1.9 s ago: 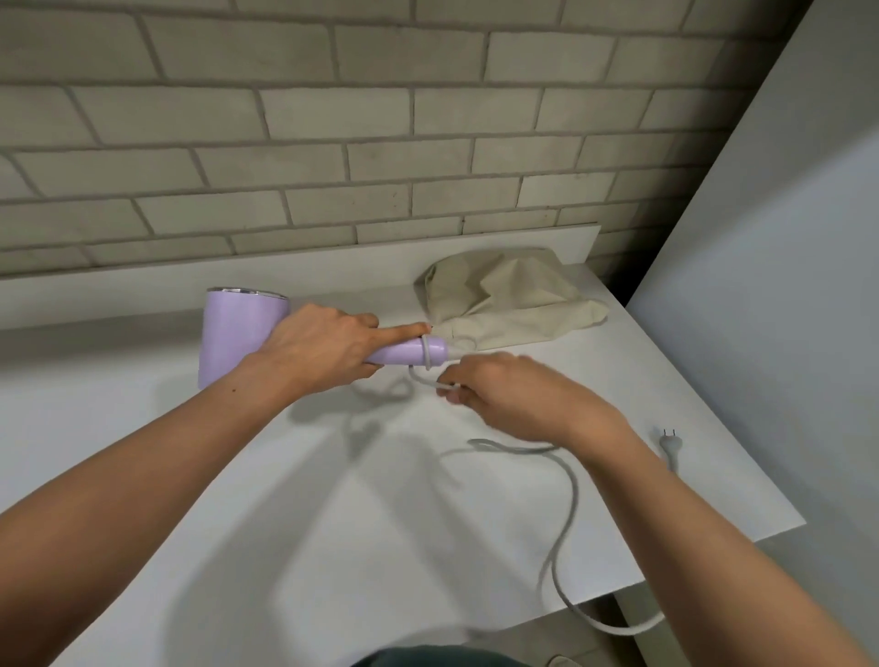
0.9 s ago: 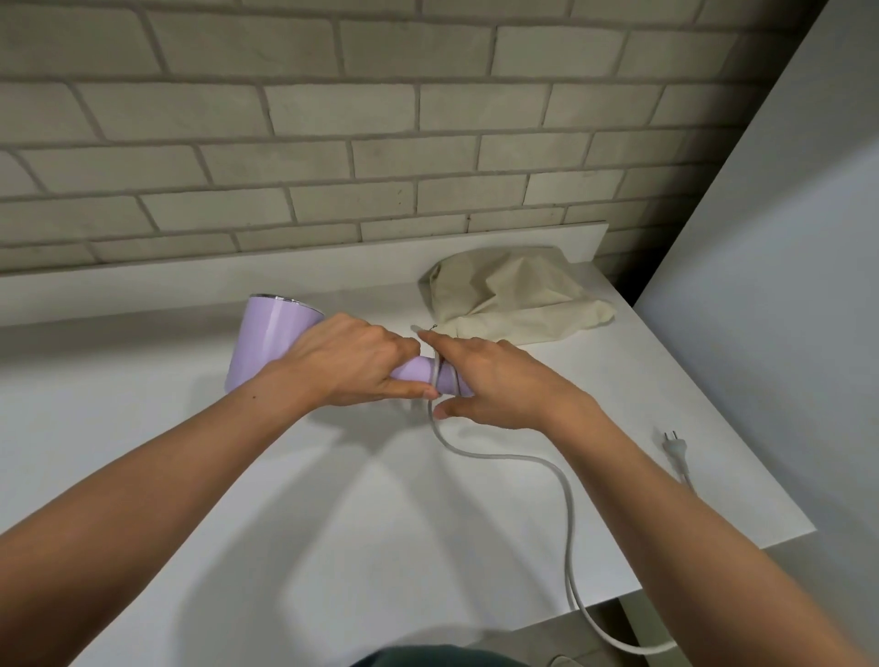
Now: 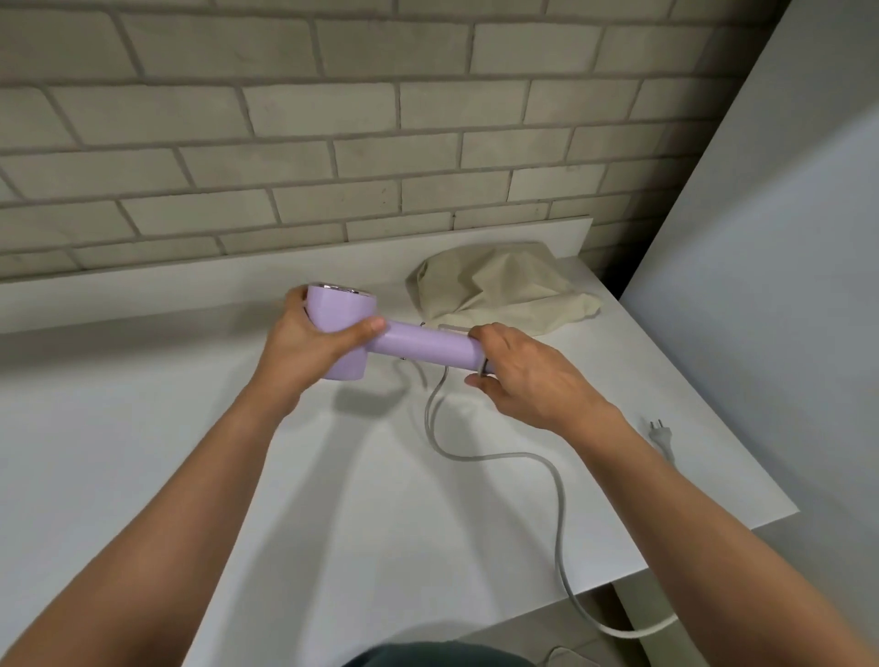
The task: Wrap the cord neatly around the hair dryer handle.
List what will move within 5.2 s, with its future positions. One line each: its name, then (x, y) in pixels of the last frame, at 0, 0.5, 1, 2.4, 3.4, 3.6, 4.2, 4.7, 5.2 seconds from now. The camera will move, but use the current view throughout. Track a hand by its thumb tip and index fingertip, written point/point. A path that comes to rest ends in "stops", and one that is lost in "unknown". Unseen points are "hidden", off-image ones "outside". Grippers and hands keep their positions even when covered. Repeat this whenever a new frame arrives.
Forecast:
purple hair dryer with grey cord: (391, 340) (402, 375) (400, 348) (365, 351) (328, 322) (347, 345) (367, 344) (355, 292) (348, 327)
left hand: (379, 316)/(328, 293) (374, 348)/(357, 331) (371, 318)/(352, 305) (338, 325)/(313, 311) (310, 302)/(261, 300) (331, 323)/(290, 311) (328, 320)/(314, 297) (322, 271)/(292, 273) (335, 308)/(281, 293)
right hand: (473, 376)/(477, 342) (505, 383)/(463, 373) (502, 365)/(487, 358) (472, 285)/(471, 282) (443, 334)/(446, 342) (448, 294)/(447, 287) (474, 298)/(463, 296) (427, 367)/(408, 353) (461, 317)/(468, 328)

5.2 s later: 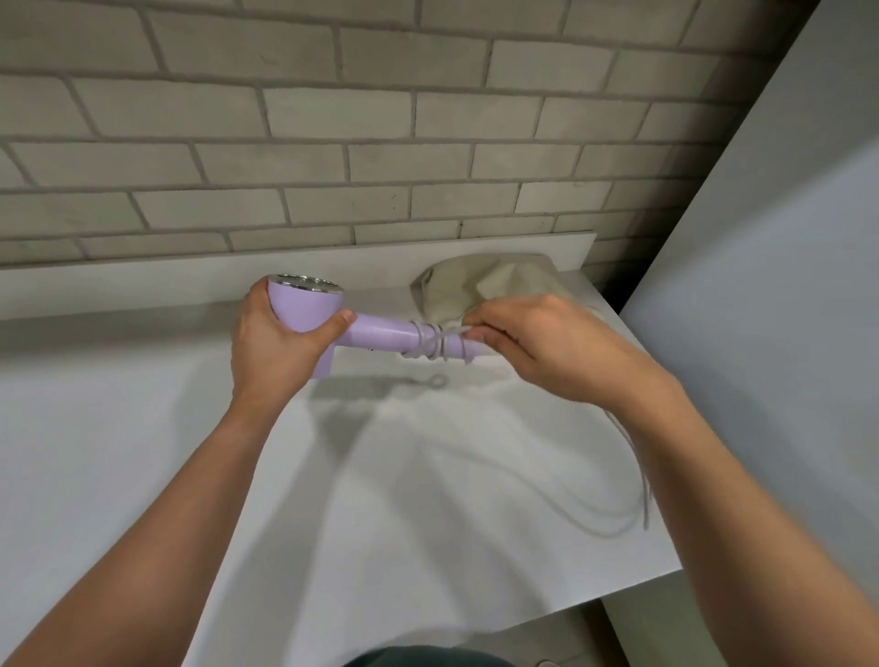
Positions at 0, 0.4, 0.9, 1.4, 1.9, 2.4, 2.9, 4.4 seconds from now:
purple hair dryer with grey cord: (360, 330) (380, 368) (395, 349) (355, 309) (351, 329) (379, 361) (414, 363) (406, 392)
left hand: (346, 310)/(292, 293) (363, 342)/(332, 311) (348, 317)/(340, 286) (323, 283)/(288, 279) (337, 305)/(288, 287) (358, 336)/(325, 297) (371, 333)/(355, 292) (396, 367)/(361, 333)
right hand: (474, 325)/(480, 336) (487, 279)/(482, 276) (480, 304)/(469, 293) (406, 404)/(396, 403) (452, 348)/(438, 356) (477, 294)/(468, 293) (467, 342)/(455, 333) (480, 319)/(466, 315)

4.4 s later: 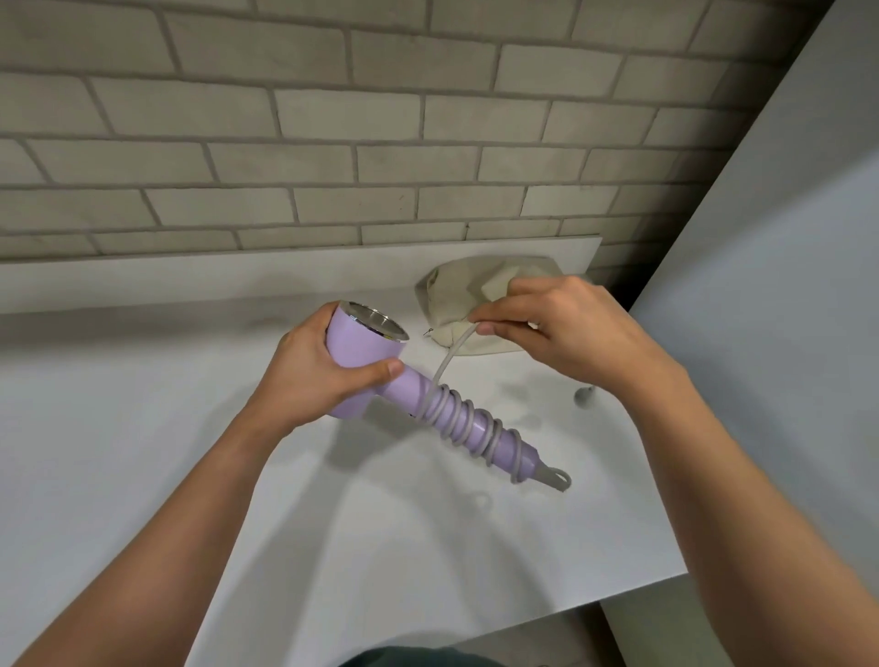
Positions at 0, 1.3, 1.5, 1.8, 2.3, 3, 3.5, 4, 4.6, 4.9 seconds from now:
purple hair dryer with grey cord: (409, 389) (402, 303) (387, 302) (375, 321) (405, 370) (429, 384) (407, 333) (389, 360) (411, 389) (410, 386)
left hand: (400, 365)/(366, 331) (365, 280)/(345, 275) (356, 278)/(325, 277) (357, 298)/(311, 293) (399, 343)/(358, 300) (393, 350)/(383, 313) (381, 308)/(350, 296) (396, 341)/(343, 321) (417, 362)/(376, 325) (421, 361)/(378, 319)
right hand: (483, 319)/(470, 314) (425, 389)/(403, 356) (416, 405)/(395, 376) (415, 422)/(410, 426) (479, 310)/(480, 316) (498, 324)/(485, 319) (426, 412)/(410, 400) (424, 414)/(436, 420) (435, 368)/(426, 371) (437, 380)/(415, 373)

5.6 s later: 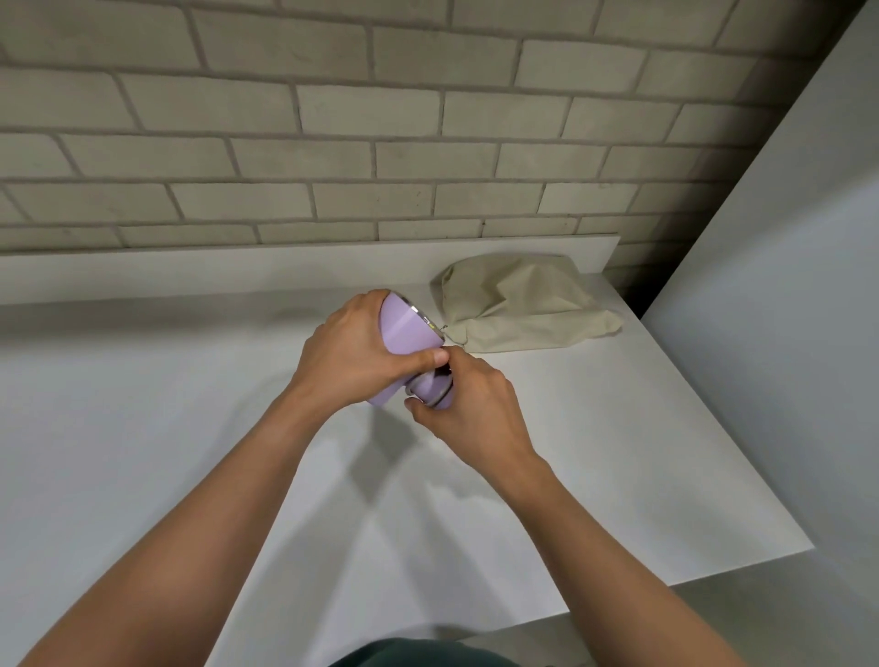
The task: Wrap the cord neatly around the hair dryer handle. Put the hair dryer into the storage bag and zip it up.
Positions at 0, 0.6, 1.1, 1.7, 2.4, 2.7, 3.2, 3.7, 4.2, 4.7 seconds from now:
purple hair dryer with grey cord: (424, 371) (431, 392) (400, 409) (391, 422) (384, 419) (384, 419) (377, 421) stops
beige zippered storage bag: (521, 303) (521, 303) (521, 303) (521, 303) (521, 303) (521, 303) (521, 303) (521, 303) (525, 307) (550, 349)
left hand: (449, 354)/(402, 323) (344, 331)/(355, 348) (364, 383)/(401, 403) (366, 431)/(370, 411) (359, 431)/(357, 418) (345, 433)/(343, 419) (467, 331)/(467, 313) (472, 323)/(464, 309) (471, 334)/(462, 323) (458, 369)/(459, 358)
right hand: (414, 394)/(437, 366) (415, 397)/(434, 383) (380, 409)/(398, 401) (373, 409)/(385, 431) (357, 407)/(382, 416) (369, 406)/(394, 405) (544, 339)/(555, 326) (615, 322)/(612, 302) (617, 335)/(617, 328) (660, 397)/(676, 387)

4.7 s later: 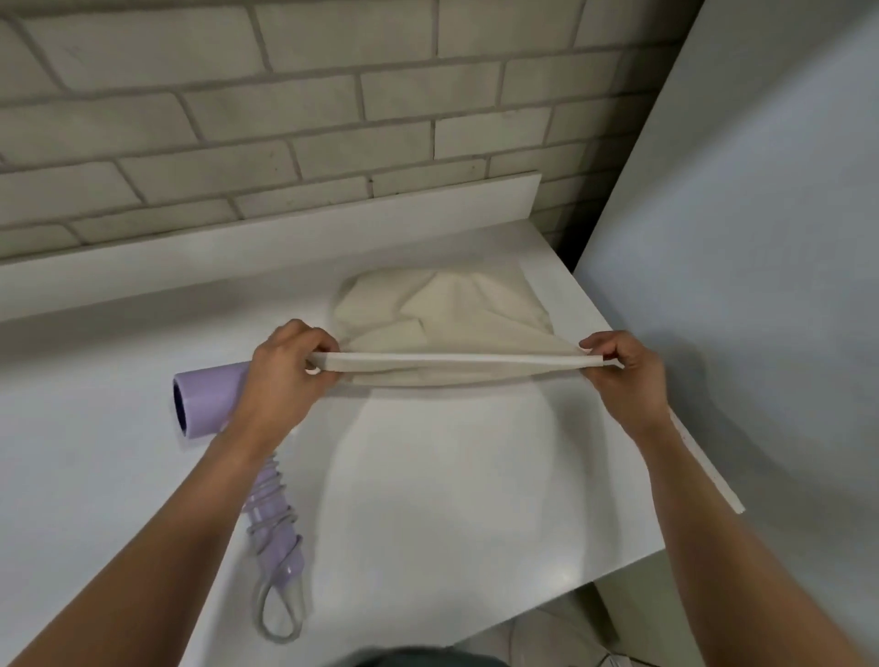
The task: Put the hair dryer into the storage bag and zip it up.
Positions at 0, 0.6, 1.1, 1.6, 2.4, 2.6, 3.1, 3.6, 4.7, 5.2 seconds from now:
beige zippered storage bag: (446, 330) (444, 371) (436, 385) (434, 385) (416, 364) (416, 360) (422, 353) (428, 379) (421, 371) (414, 367)
left hand: (337, 372)/(333, 361) (338, 417)/(317, 379) (328, 421)/(308, 380) (331, 416)/(333, 392) (329, 388)/(335, 385) (324, 383)/(328, 380) (309, 378)/(311, 376) (329, 390)/(331, 391) (353, 402)/(348, 380) (322, 381)/(329, 373)
right hand: (577, 368)/(587, 359) (620, 440)/(585, 420) (293, 419)/(341, 430) (361, 408)/(361, 418) (485, 404)/(476, 411) (524, 405)/(511, 410) (607, 404)/(600, 407) (568, 437)/(576, 412) (515, 426)/(500, 398) (536, 379)/(519, 367)

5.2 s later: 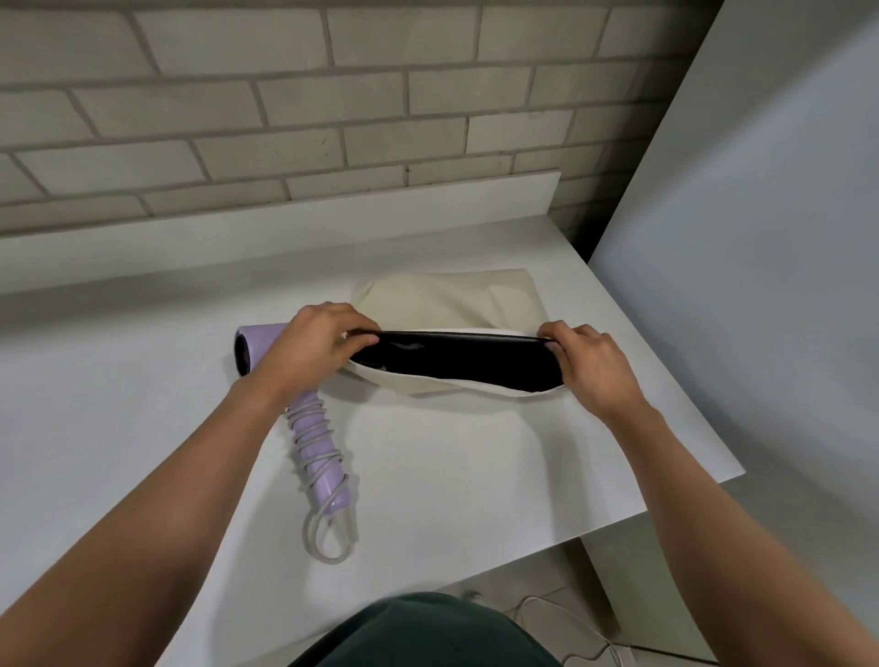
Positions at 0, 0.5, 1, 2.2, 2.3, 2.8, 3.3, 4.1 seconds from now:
purple hair dryer with grey cord: (301, 400) (301, 400) (301, 400) (308, 400) (324, 409) (378, 370) (409, 357) (426, 349)
beige zippered storage bag: (450, 333) (415, 320) (359, 279) (340, 279) (344, 278) (344, 290) (331, 307) (349, 322)
left hand: (372, 337)/(378, 331) (330, 294)/(341, 294) (281, 276)/(289, 274) (278, 291)/(294, 276) (286, 303)/(300, 277) (278, 334)/(298, 288) (282, 348)/(308, 305) (325, 420)/(344, 373)
right hand: (560, 347)/(544, 336) (505, 327)/(495, 331) (438, 304)/(450, 282) (284, 401)/(288, 411) (300, 410)/(301, 421) (359, 353)/(346, 395) (387, 328)/(377, 351) (418, 309)/(415, 323)

